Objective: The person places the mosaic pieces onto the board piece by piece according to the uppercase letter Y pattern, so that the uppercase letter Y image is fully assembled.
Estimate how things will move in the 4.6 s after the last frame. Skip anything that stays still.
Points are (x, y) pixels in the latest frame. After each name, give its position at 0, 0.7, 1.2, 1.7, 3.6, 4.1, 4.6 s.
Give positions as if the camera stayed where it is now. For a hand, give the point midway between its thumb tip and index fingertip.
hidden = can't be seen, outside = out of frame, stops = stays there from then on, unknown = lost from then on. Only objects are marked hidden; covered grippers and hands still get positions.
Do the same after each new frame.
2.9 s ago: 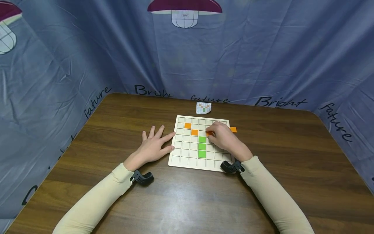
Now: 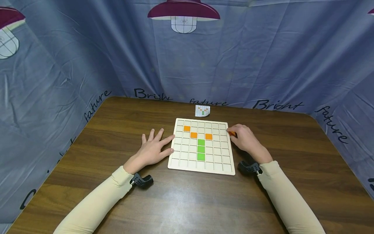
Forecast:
orange square mosaic tile: (232, 133) (233, 134) (233, 134) (233, 134) (230, 132) (224, 130) (219, 130)
right hand: (232, 133) (233, 133) (233, 134) (233, 134) (230, 133) (224, 131) (219, 130)

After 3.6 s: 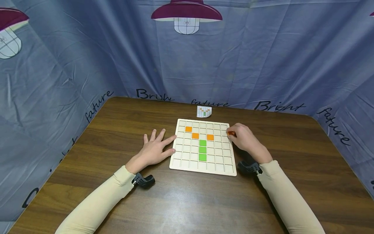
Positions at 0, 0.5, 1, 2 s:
orange square mosaic tile: (231, 133) (226, 131) (220, 130) (218, 131)
right hand: (232, 134) (226, 132) (221, 131) (219, 131)

